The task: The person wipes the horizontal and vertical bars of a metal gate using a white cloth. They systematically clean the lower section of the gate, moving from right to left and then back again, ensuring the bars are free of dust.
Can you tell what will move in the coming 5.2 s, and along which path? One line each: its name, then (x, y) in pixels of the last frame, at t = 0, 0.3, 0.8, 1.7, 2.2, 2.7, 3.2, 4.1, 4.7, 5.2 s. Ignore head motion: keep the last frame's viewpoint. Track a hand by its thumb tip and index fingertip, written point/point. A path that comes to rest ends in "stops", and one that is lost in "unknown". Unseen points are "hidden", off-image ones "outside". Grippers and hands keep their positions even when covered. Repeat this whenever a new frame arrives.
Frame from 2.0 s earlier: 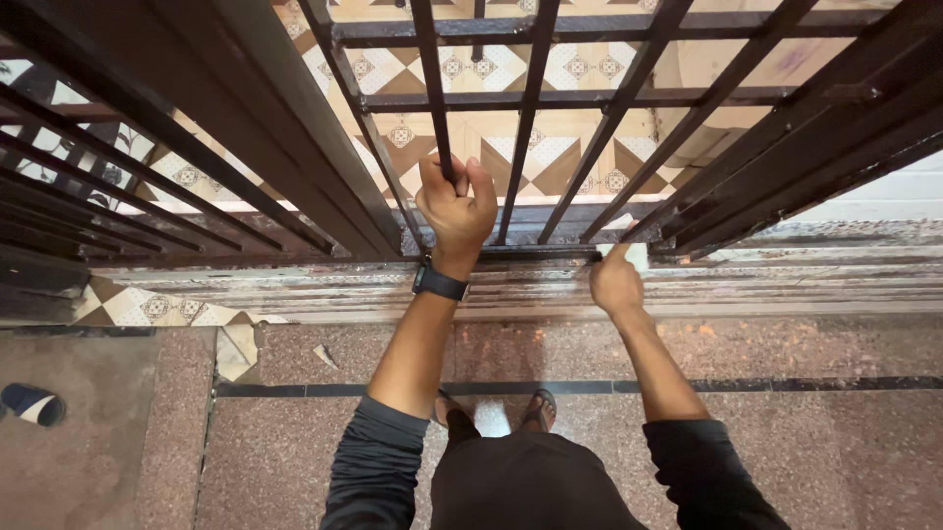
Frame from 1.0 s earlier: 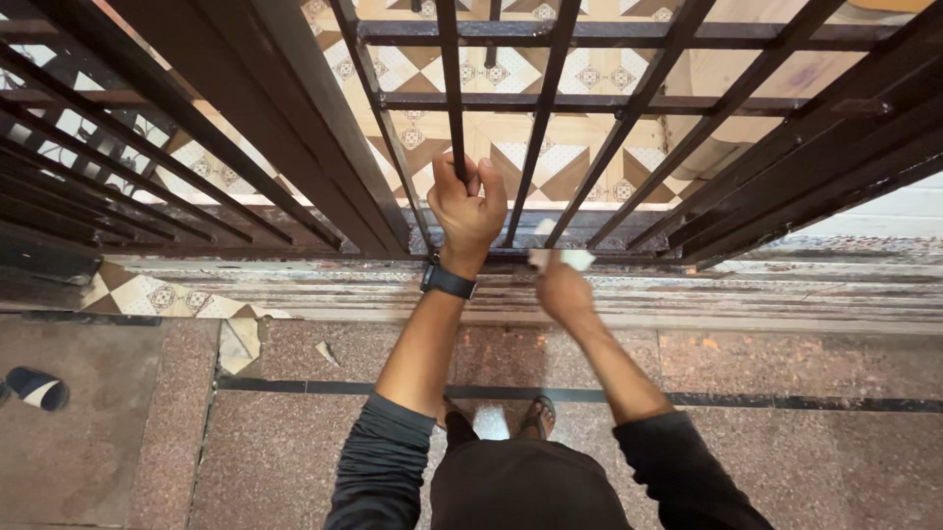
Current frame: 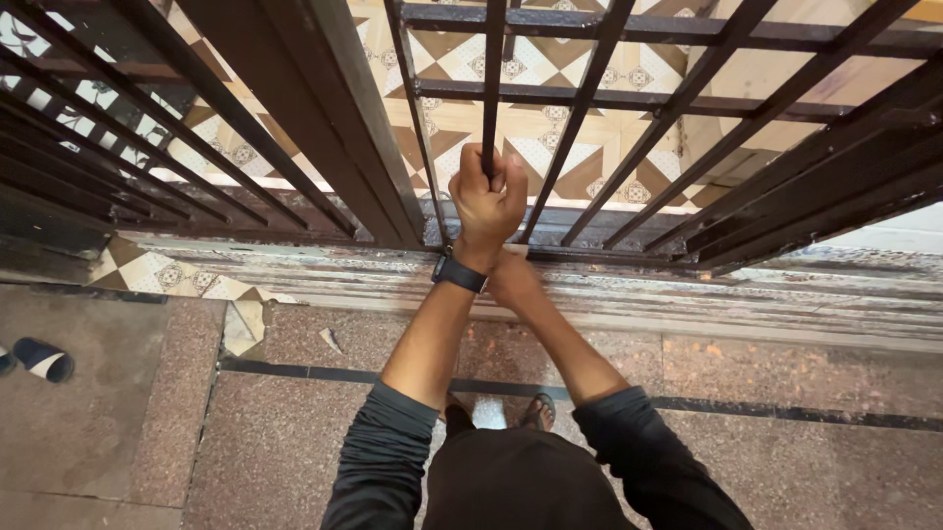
white cloth: (514, 250) (583, 257) (634, 274) (644, 249) (648, 248) (664, 273) (735, 225) (745, 143) (661, 206) (742, 144)
right hand: (487, 272)/(488, 258) (563, 272)/(576, 242) (628, 283)/(633, 257) (614, 259)/(623, 217) (616, 253)/(627, 225) (647, 285)/(648, 262) (727, 246)/(735, 195) (686, 114)/(694, 161) (626, 189)/(638, 206) (672, 136)/(690, 147)

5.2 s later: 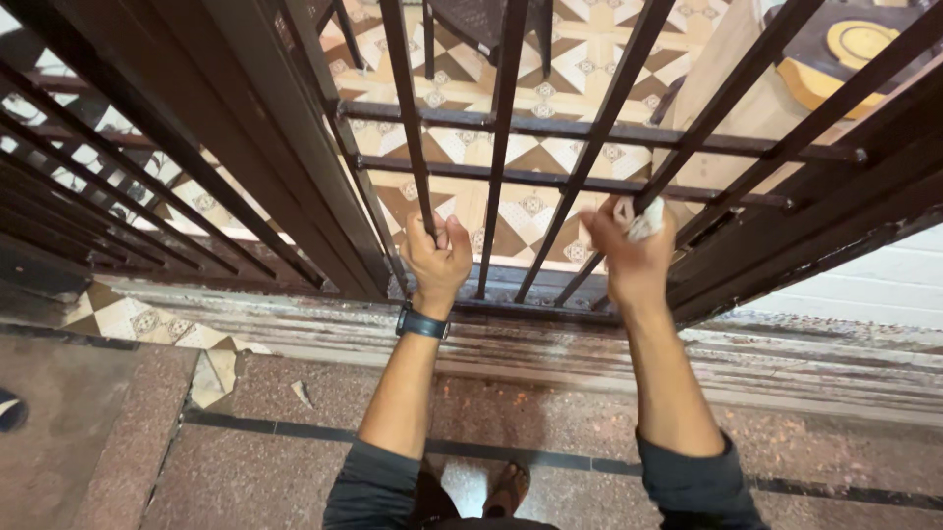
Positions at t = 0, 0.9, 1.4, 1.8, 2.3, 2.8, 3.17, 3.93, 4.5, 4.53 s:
white cloth: (641, 219) (615, 238) (578, 287) (575, 286) (616, 226) (579, 270) (564, 286) (624, 213) (568, 278) (567, 280)
right hand: (584, 209)/(598, 219) (579, 215)/(588, 240) (555, 270)/(562, 290) (545, 279)/(558, 283) (622, 221)/(610, 209) (579, 262)/(575, 257) (560, 283)/(560, 279) (607, 210)/(602, 214) (562, 274)/(564, 270) (561, 275)/(563, 272)

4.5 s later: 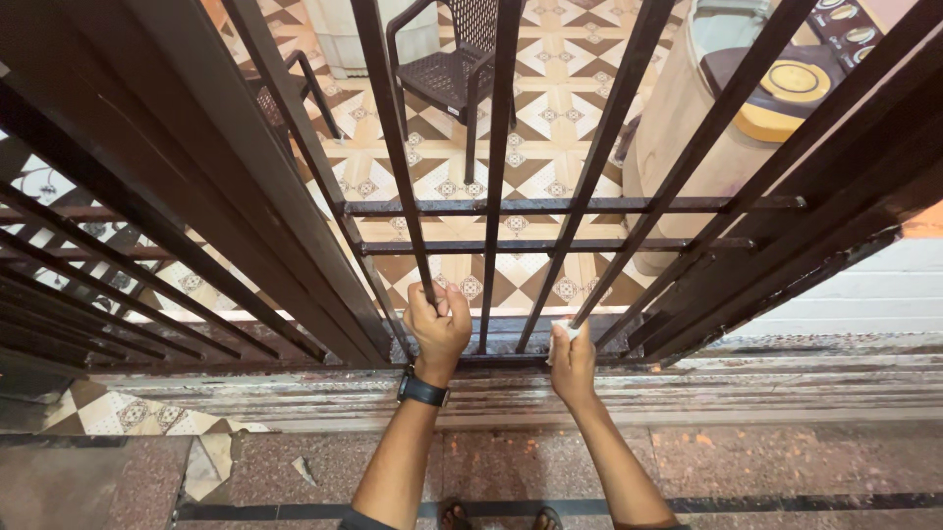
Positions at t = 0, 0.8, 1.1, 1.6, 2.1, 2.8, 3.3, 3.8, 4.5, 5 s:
white cloth: (564, 328) (703, 332) (664, 275) (633, 300) (595, 328) (659, 278) (624, 309) (597, 333) (658, 285) (620, 319)
left hand: (450, 283)/(442, 296) (441, 283)/(431, 295) (441, 284)/(429, 298) (438, 281)/(428, 293) stops
right hand: (558, 325)/(559, 321) (709, 335)/(719, 307) (656, 269)/(655, 254) (624, 294)/(623, 292) (588, 324)/(588, 321) (649, 275)/(641, 270) (614, 300)/(612, 298) (588, 325)/(588, 324) (649, 279)/(642, 274) (611, 310)/(611, 310)

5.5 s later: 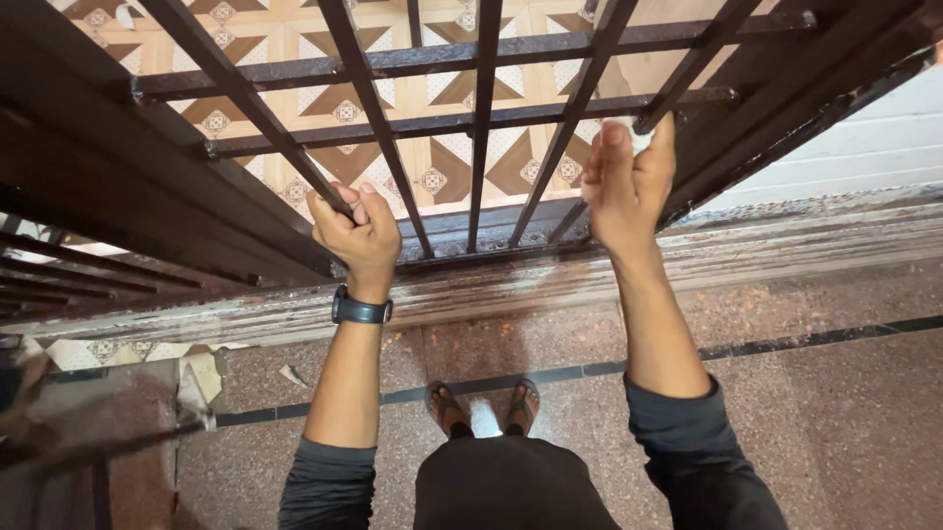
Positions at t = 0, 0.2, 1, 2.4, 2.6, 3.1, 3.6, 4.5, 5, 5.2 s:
white cloth: (626, 130) (610, 156) (581, 202) (633, 134) (618, 155) (576, 203) (645, 131) (585, 188) (566, 214) (628, 153)
right hand: (619, 133)/(618, 114) (601, 150)/(597, 148) (570, 195)/(572, 189) (620, 125)/(621, 107) (607, 147)/(605, 144) (567, 197)/(568, 195) (632, 122)/(630, 107) (575, 181)/(575, 179) (556, 205)/(556, 205) (603, 147)/(602, 136)

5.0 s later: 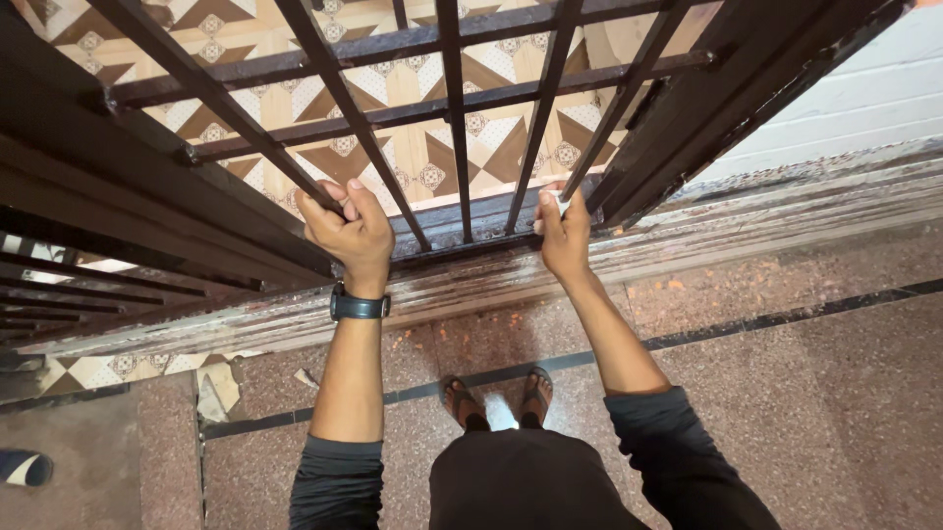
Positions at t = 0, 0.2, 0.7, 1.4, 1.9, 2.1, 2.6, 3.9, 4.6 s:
white cloth: (556, 202) (608, 134) (570, 184) (669, 196) (659, 162) (688, 177) (658, 136) (599, 186) (652, 132)
right hand: (545, 193)/(545, 193) (583, 130)/(582, 119) (554, 174)/(556, 173) (677, 215)/(677, 188) (658, 159)/(663, 147) (684, 158)/(693, 163) (633, 140)/(665, 114) (598, 178)/(595, 172) (647, 129)/(646, 110)

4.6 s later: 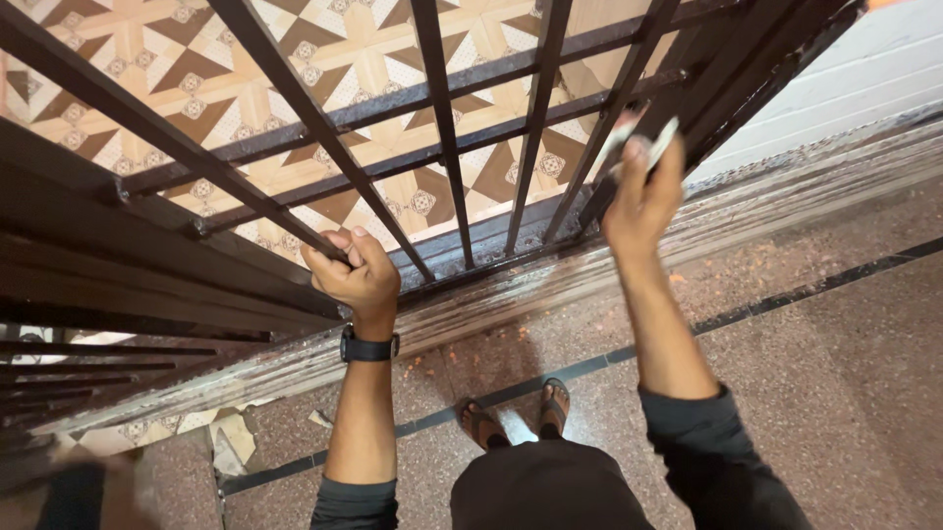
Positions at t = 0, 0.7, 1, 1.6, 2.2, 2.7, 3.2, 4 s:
white cloth: (644, 146) (617, 231) (626, 183) (569, 207) (599, 160) (593, 156) (570, 199) (593, 151)
left hand: (353, 229)/(345, 239) (360, 224)/(353, 239) (360, 228)/(352, 240) (359, 229)/(352, 241) (349, 233)/(344, 247) (349, 233)/(344, 247) (360, 228)/(355, 241) (375, 226)/(361, 258)
right hand: (639, 144)/(636, 126) (613, 232)/(618, 211) (618, 187)/(622, 157) (553, 207)/(552, 200) (554, 190)/(573, 157) (547, 160)/(583, 174) (541, 190)/(558, 206) (561, 142)/(572, 168)

